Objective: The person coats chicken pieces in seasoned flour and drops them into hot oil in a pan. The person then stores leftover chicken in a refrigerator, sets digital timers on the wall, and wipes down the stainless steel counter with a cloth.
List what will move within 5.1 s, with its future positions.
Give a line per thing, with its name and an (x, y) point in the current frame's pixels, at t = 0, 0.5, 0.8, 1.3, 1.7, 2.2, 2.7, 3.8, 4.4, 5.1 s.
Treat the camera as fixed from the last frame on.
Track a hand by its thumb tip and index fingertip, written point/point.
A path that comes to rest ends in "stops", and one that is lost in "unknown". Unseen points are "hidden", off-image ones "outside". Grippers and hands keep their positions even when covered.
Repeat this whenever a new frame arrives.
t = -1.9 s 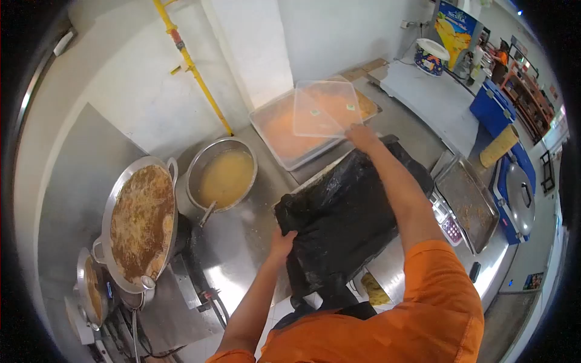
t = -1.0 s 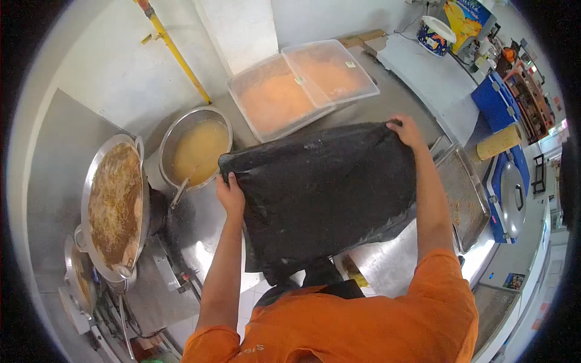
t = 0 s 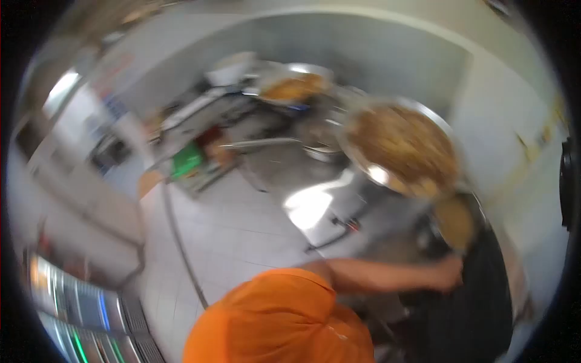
tray covered in black plastic: (465, 304) (511, 300) (522, 279) (523, 278) (524, 288) (524, 288) (524, 288) hidden hidden hidden
steel pan with bagged chicken: hidden hidden hidden hidden outside outside outside (132, 337) outside outside
glass refrigerator door: (77, 298) (77, 298) (77, 298) (77, 298) (77, 298) (77, 298) (77, 298) (77, 298) (77, 298) (64, 283)
left hand: (462, 281)/(456, 277) (520, 257)/(517, 250) (522, 250)/(520, 244) (521, 251)/(518, 246) (438, 312)/(441, 307) (355, 326)/(358, 324) (305, 326)/(308, 325) (127, 348)/(130, 346) outside outside

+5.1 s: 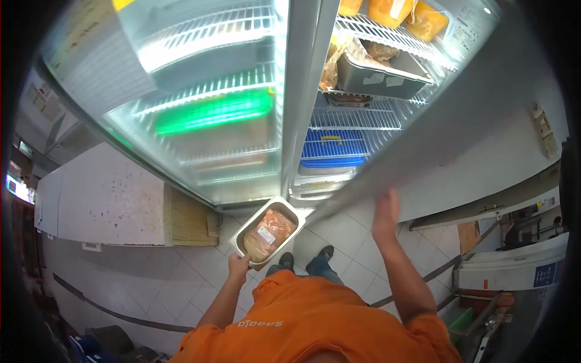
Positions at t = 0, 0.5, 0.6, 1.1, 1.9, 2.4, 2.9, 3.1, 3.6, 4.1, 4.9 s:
steel pan with bagged chicken: (269, 233) (344, 159) (346, 148) (362, 135) hidden hidden hidden hidden hidden hidden hidden
glass refrigerator door: (427, 136) (471, 177) (474, 175) (478, 182) (474, 177) hidden hidden hidden hidden hidden hidden
left hand: (251, 256)/(252, 252) (333, 175)/(330, 173) (340, 164)/(336, 164) (372, 165)/(373, 168) (406, 230)/(400, 232) (471, 235)/(467, 233) (480, 236)/(477, 235) (485, 238)/(482, 238) (491, 242)/(488, 241) stops
right hand: (383, 194)/(379, 184) (482, 257)/(480, 247) (487, 258)/(488, 245) (487, 250)/(485, 238) (475, 251)/(474, 249) (498, 269)/(497, 269) (539, 277)/(543, 278) (544, 273)/(548, 272) (546, 269)/(549, 267) (546, 275)/(548, 276) unknown

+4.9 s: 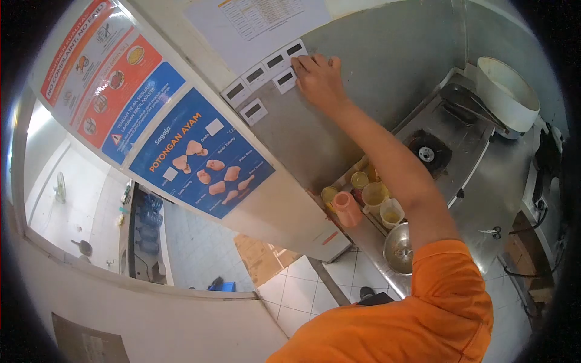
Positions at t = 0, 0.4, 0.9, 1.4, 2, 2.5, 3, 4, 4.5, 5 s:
left hand: (289, 342)/(290, 341) (292, 343)/(293, 342) (294, 347)/(295, 346) (294, 348)/(294, 346) (355, 346)/(354, 345) outside unknown
right hand: (299, 78)/(295, 62) (300, 92)/(292, 79) (300, 109)/(292, 93) (382, 314)/(384, 300) outside unknown

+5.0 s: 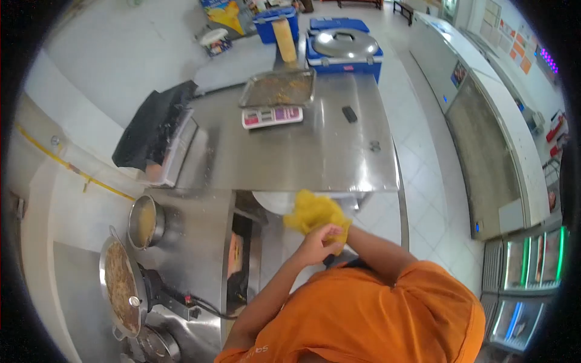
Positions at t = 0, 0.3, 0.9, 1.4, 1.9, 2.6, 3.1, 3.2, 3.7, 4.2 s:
yellow cloth: (315, 215) (390, 214) (341, 170) (301, 138) (238, 141) (204, 134) (208, 218) (222, 250) (218, 234) (181, 195)
left hand: (340, 244)/(340, 232) (290, 263)/(288, 255) (251, 278)/(251, 277) (226, 249)/(229, 251) (217, 234)/(225, 235) (254, 304)/(264, 306) (244, 298)/(249, 297) (250, 307)/(254, 304) (330, 344)/(329, 345) (262, 331)/(270, 329)
right hand: (306, 225)/(301, 214) (370, 205)/(373, 199) (328, 171)/(338, 156) (296, 142)/(297, 128) (216, 153)/(227, 136) (201, 138)/(200, 130) (218, 233)/(204, 229) (229, 262)/(220, 261) (221, 234)/(222, 235) (177, 205)/(177, 194)

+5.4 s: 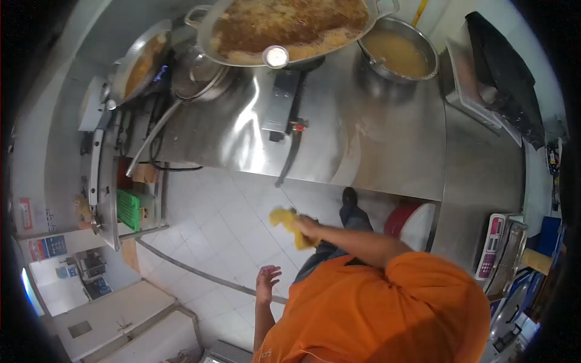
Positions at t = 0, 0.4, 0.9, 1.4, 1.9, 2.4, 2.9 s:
yellow cloth: (291, 226) (313, 209) (379, 130) (323, 93) (282, 172) (263, 228) (249, 152)
gas burner with red valve: (284, 98) (284, 98) (283, 102) (261, 99) (266, 93) (285, 104) (283, 100)
left hand: (264, 270)/(272, 268) (246, 266)/(248, 264) (290, 133)/(262, 122) (255, 120)/(237, 108) (259, 122)/(240, 109) (265, 170)/(262, 150) (130, 196)/(107, 187)
right hand: (294, 224)/(291, 220) (326, 216)/(315, 208) (361, 116)/(381, 109) (299, 85)/(309, 71) (267, 189)/(259, 174) (262, 224)/(256, 225) (237, 134)/(262, 127)

